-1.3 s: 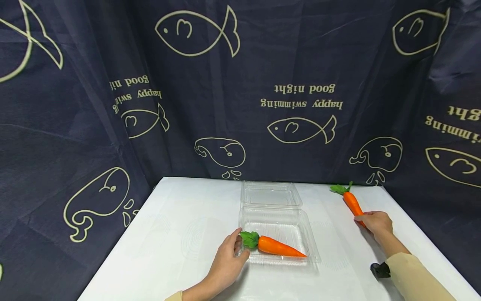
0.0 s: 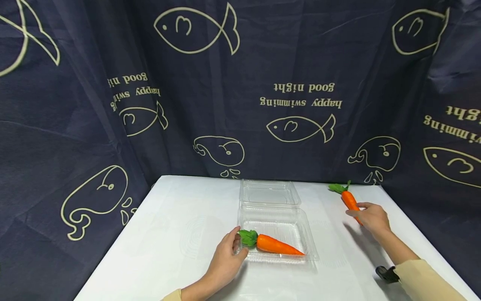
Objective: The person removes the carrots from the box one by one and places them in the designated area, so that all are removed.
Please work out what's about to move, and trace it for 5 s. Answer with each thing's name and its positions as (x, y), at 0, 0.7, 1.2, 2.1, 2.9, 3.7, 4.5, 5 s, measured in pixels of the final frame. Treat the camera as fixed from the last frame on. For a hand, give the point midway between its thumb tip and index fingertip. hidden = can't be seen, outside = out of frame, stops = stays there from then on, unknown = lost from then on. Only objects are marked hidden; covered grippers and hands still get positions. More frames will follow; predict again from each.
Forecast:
right hand: (357, 211) (335, 211) (322, 213) (302, 221) (289, 227) (284, 244) (283, 249) (282, 248)

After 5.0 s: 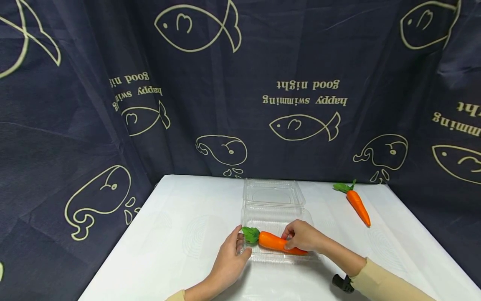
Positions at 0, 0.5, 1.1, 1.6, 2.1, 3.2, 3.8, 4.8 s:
orange toy carrot with green leaves: (274, 242) (269, 238) (267, 236) (265, 233) (263, 233) (261, 232) (262, 234) (264, 230)
right hand: (286, 249) (281, 244) (282, 246) (278, 244) stops

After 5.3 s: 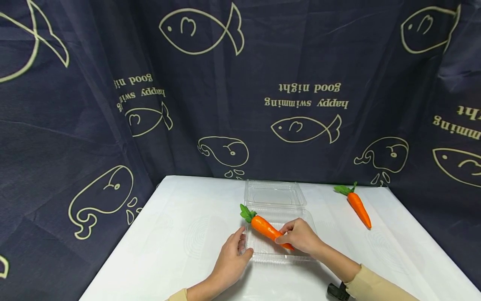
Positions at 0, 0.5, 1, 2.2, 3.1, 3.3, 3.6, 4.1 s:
orange toy carrot with green leaves: (265, 228) (269, 222) (278, 210) (311, 193) (323, 199) (322, 201) (322, 203) (321, 205)
right hand: (277, 242) (281, 236) (290, 225) (320, 208) (330, 212) (329, 214) (330, 217) (330, 221)

